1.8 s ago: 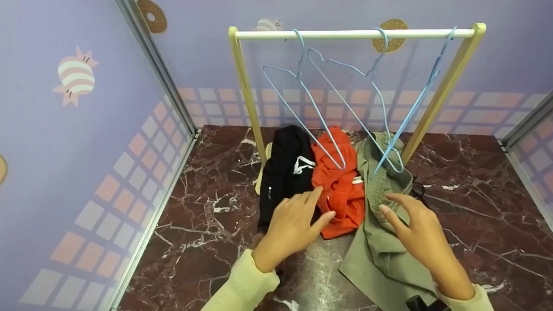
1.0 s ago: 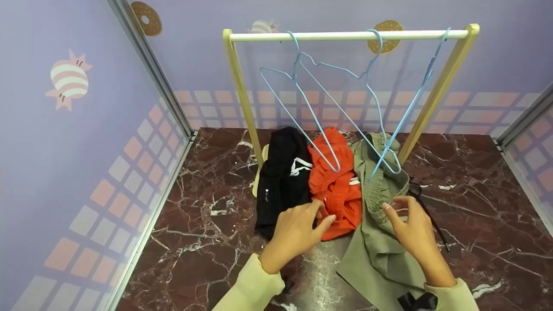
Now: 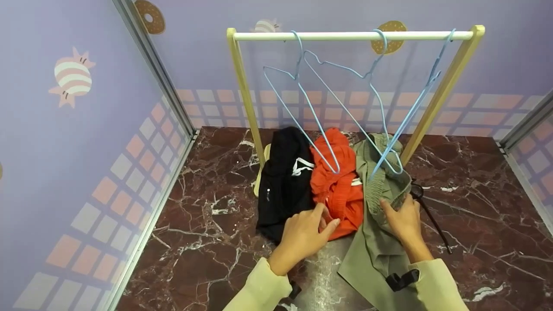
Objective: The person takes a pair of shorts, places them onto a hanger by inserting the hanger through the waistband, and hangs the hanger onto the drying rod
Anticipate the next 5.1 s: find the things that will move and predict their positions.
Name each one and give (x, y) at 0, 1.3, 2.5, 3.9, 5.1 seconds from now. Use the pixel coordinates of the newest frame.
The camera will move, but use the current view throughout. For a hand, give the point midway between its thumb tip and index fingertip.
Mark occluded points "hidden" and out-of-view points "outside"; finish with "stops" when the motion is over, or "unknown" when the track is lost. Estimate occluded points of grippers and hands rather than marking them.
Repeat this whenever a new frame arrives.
left hand: (330, 215) (335, 218) (353, 214) (375, 208) (376, 206)
right hand: (391, 193) (396, 202) (391, 201) (384, 204) (381, 210)

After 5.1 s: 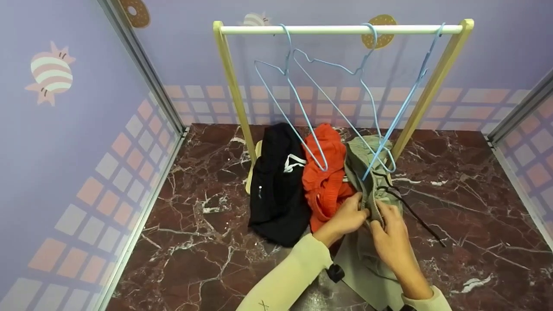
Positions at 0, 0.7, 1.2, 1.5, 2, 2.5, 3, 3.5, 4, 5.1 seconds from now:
olive green shorts: (369, 220) (369, 220) (369, 221) (370, 222) (372, 223) (374, 225) (376, 227) stops
left hand: (367, 201) (361, 198) (360, 196) (358, 195) (351, 189) (340, 184) (340, 180) (338, 180) (342, 182) (332, 186)
right hand: (372, 206) (374, 210) (379, 216) (383, 219) (393, 224) (407, 228) (420, 233) (423, 232) (423, 235) (446, 224)

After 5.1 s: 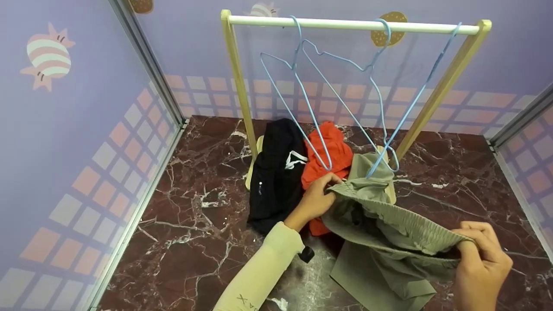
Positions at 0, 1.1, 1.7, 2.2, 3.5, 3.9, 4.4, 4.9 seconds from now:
olive green shorts: (381, 232) (378, 236) (375, 237) (369, 236) (361, 240) stops
left hand: (335, 186) (325, 193) (322, 198) (316, 193) (327, 197) stops

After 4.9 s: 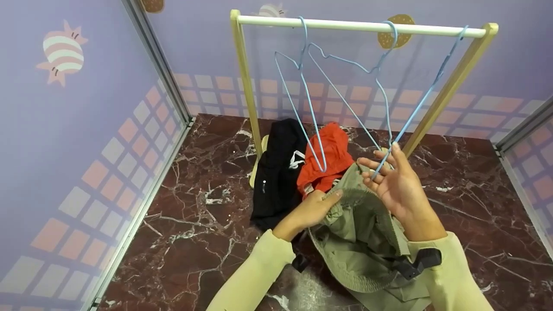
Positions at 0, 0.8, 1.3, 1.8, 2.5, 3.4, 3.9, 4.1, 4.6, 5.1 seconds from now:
blue wire hanger: (422, 102) (425, 101) (431, 99) (435, 104) (441, 113) (428, 141) (440, 161) (440, 172) (435, 187) (427, 202)
left hand: (328, 199) (327, 200) (326, 201) (326, 201) (326, 202) (325, 200) (324, 198) (325, 196) (326, 187) (322, 182)
right hand: (380, 145) (385, 144) (385, 146) (386, 164) (390, 184) (396, 217) (415, 234) (420, 241) (426, 254) (431, 265)

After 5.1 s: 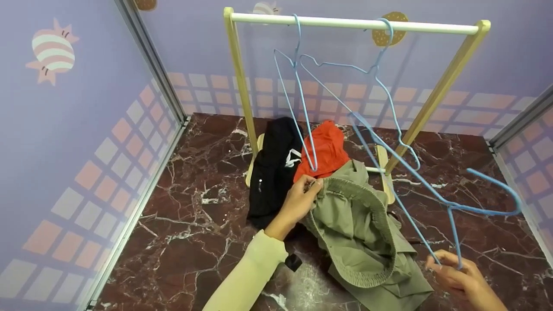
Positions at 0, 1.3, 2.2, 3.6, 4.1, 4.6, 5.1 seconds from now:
olive green shorts: (359, 236) (355, 233) (354, 232) (356, 227) (357, 222) stops
blue wire hanger: (422, 199) (389, 230) (377, 227) (375, 224) stops
left hand: (318, 180) (307, 169) (321, 180) (326, 183) stops
right hand: (427, 261) (434, 277) (419, 270) (415, 261) unknown

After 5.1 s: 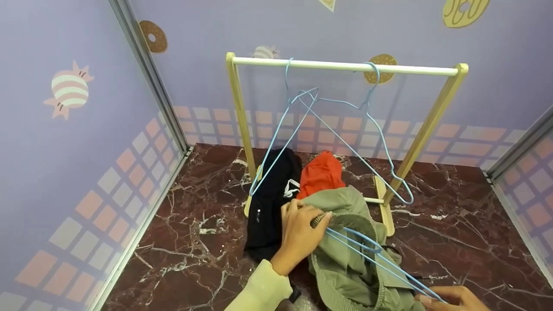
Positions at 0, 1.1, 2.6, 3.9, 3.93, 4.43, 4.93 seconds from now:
left hand: (325, 212) (332, 226) (357, 246) (341, 226) (340, 225) (338, 222) (337, 222)
right hand: (416, 293) (413, 293) (406, 291) (424, 269) (422, 269) (397, 267) (380, 276)

